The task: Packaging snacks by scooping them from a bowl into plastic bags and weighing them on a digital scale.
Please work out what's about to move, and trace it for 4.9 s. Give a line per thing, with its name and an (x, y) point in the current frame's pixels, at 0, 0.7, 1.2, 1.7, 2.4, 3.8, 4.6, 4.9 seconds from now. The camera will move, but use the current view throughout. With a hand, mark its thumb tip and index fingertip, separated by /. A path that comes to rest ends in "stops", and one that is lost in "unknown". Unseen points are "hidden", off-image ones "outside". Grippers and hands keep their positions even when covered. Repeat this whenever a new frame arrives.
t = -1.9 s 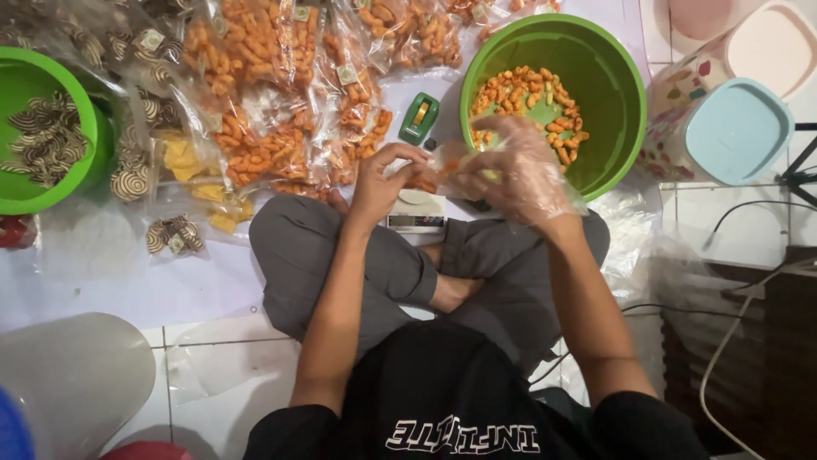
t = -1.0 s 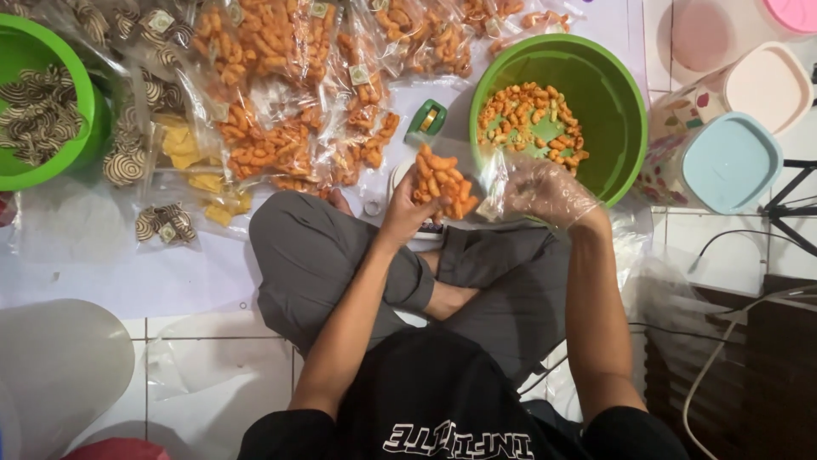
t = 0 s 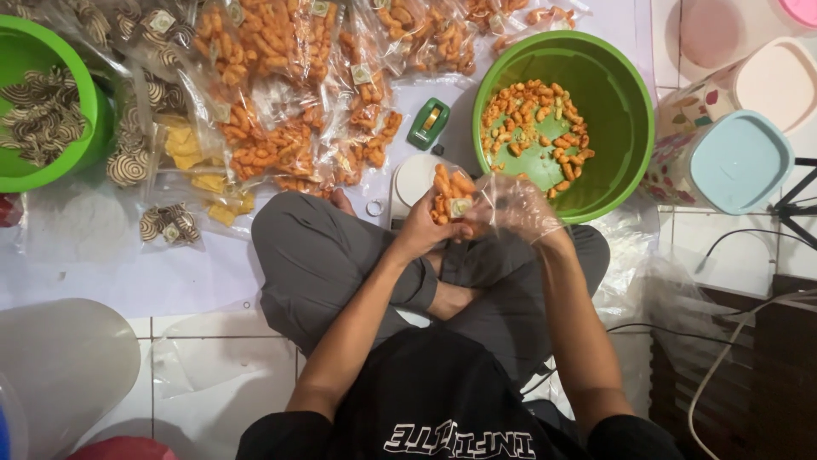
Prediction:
clear bag of orange snacks: (457, 199) (451, 188) (462, 187) (459, 180) (494, 169) (493, 193) (495, 207) (493, 207)
left hand: (470, 236)/(458, 190) (456, 212)/(439, 178) (467, 214)/(446, 171) (456, 208)/(437, 172) (495, 229)/(442, 159) (466, 166)/(470, 155) (448, 161)/(466, 167) (474, 177)/(475, 165)
right hand: (472, 220)/(477, 216) (522, 184)/(535, 166) (545, 145)/(547, 154) (584, 143)/(583, 134) (512, 177)/(516, 175) (522, 185)/(528, 173) (561, 204)/(546, 191) (542, 191)/(560, 166)

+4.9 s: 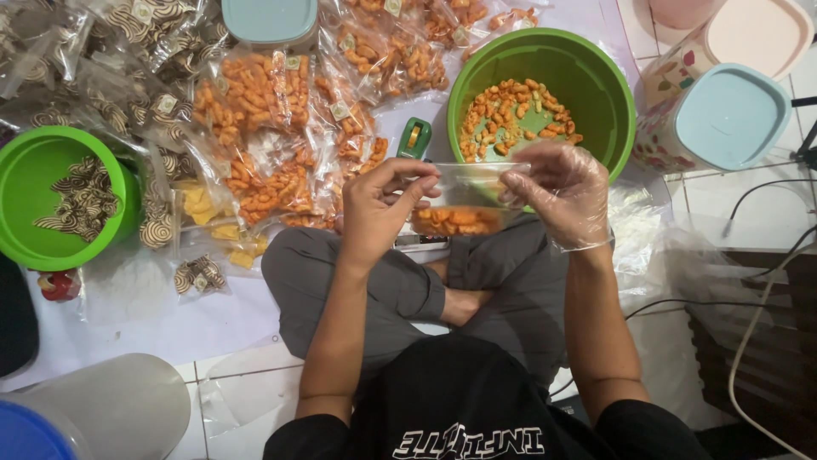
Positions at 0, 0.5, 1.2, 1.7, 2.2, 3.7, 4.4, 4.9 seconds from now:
clear bag of orange snacks: (460, 204) (458, 199) (463, 207) (463, 197) (466, 222) (464, 207) (456, 211) (456, 235)
left hand: (431, 180)/(431, 169) (431, 174)/(436, 169) (425, 198)/(438, 187) (438, 183)/(437, 166) (426, 193)/(436, 187) (446, 190)/(439, 175) (447, 196)/(443, 176) (441, 188)/(442, 178)
right hand: (506, 181)/(519, 154) (511, 175)/(516, 156) (527, 178)/(519, 179) (502, 181)/(512, 150) (521, 177)/(519, 167) (498, 176)/(500, 172) (485, 182)/(490, 179) (486, 188)/(489, 181)

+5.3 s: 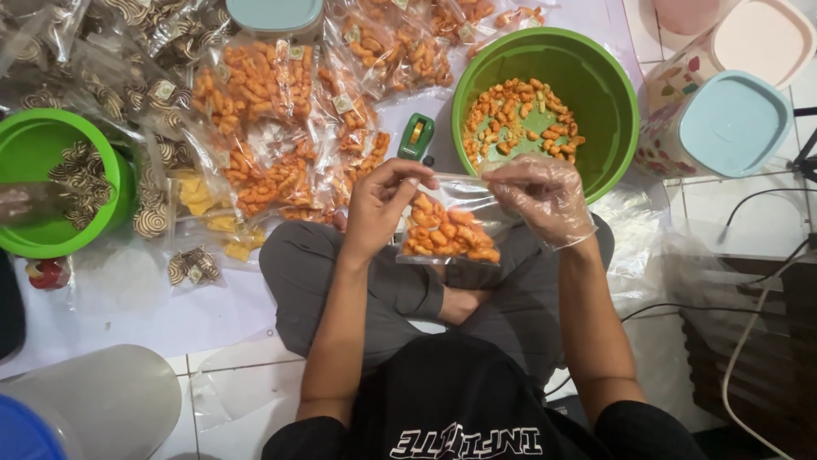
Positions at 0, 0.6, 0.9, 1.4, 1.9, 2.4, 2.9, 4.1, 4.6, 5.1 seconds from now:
clear bag of orange snacks: (449, 225) (457, 217) (455, 214) (451, 221) (479, 189) (471, 193) stops
left hand: (415, 177)/(428, 170) (457, 191)/(455, 180) (449, 190)/(448, 181) (454, 196)/(455, 188) (395, 150)/(397, 147) (416, 138)/(408, 151) (420, 140)/(411, 151) (413, 146)/(408, 160) (412, 145)/(406, 155) (410, 155)/(409, 163)
right hand: (493, 191)/(489, 183) (491, 191)/(481, 184) (489, 189)/(490, 178) (479, 205)/(482, 194) (503, 176)/(506, 173) (502, 179)/(506, 178) stops

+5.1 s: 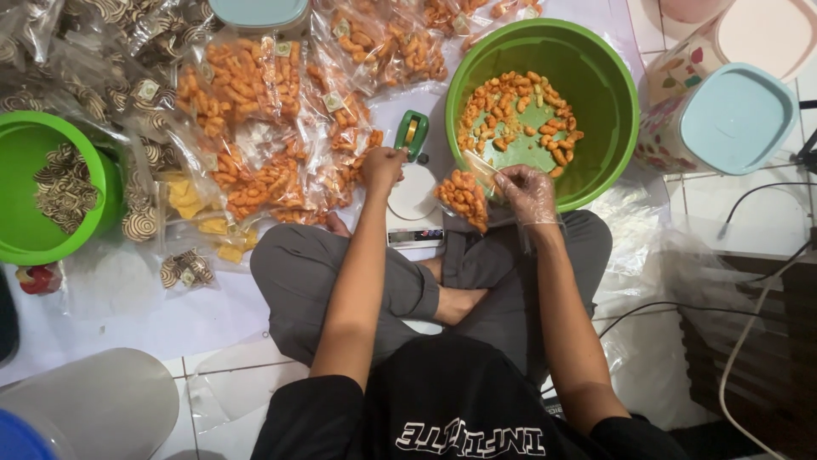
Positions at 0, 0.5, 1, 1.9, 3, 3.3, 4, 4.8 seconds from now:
clear bag of orange snacks: (466, 194) (463, 190) (462, 189) (468, 180) (466, 186) (466, 186) (470, 200) (464, 217)
left hand: (405, 153)/(404, 161) (404, 156)/(401, 159) (402, 156)/(400, 158) (469, 188)/(470, 189) (470, 185)/(470, 188) (471, 184)/(468, 185) (472, 186)/(462, 152) (471, 216)/(460, 163)
right hand: (495, 179)/(498, 177) (485, 178)/(489, 176) (484, 179)/(488, 176) (486, 176)/(488, 168) (480, 189)/(480, 180) (474, 195)/(477, 183) (484, 187)/(485, 183) (470, 205)/(475, 197)

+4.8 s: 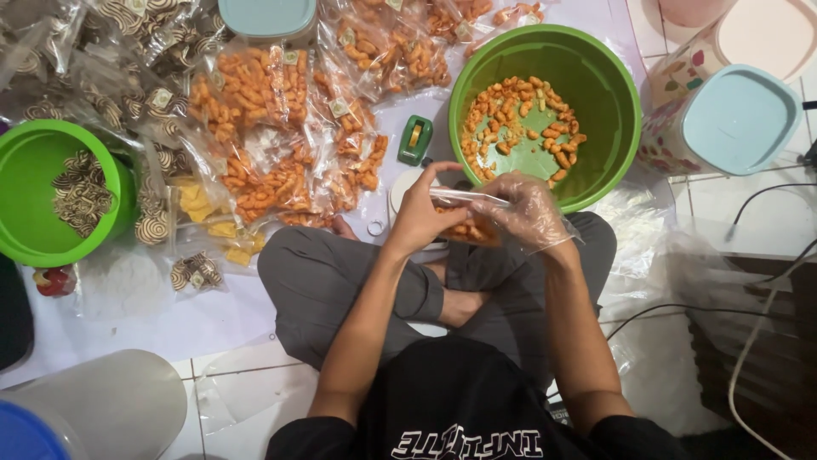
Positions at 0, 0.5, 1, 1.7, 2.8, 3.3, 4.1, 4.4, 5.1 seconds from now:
clear bag of orange snacks: (467, 220) (454, 227) (453, 223) (419, 201) (239, 57) (226, 57) stops
left hand: (474, 219)/(463, 167) (472, 227)/(460, 184) (448, 218)/(445, 213) (435, 206)/(427, 202) (215, 79)/(193, 67) (197, 81)/(167, 67) (399, 144)/(398, 141) (404, 146)/(398, 142) (406, 145)/(405, 141)
right hand: (473, 208)/(478, 200) (467, 211)/(472, 207) (455, 202)/(460, 199) (424, 246)/(432, 207) (457, 221)/(453, 204) (461, 219)/(458, 204) (587, 194)/(584, 180) (527, 183)/(525, 174) (420, 128)/(418, 125)

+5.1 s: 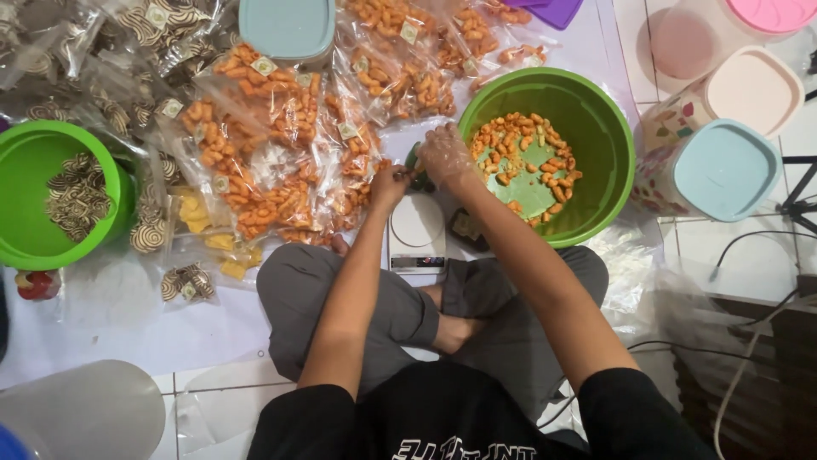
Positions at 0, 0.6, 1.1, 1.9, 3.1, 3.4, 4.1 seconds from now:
green tape dispenser: (419, 170) (415, 175) (415, 176) (419, 161) (417, 160) (432, 158) (432, 158)
small yellowish tape roll: (417, 157) (413, 154) (414, 149) (421, 146) (431, 150) stops
left hand: (412, 175)/(411, 171) (409, 165)/(408, 163) (407, 161)/(408, 162) (411, 172)/(408, 174) (409, 183)/(405, 181) (415, 178)/(409, 183) (400, 180)/(392, 173)
right hand: (429, 160)/(427, 157) (416, 158)/(414, 153) (417, 148)/(416, 135) (420, 125)/(417, 128) (411, 177)/(413, 153) (513, 244)/(522, 231) (631, 301)/(679, 305)

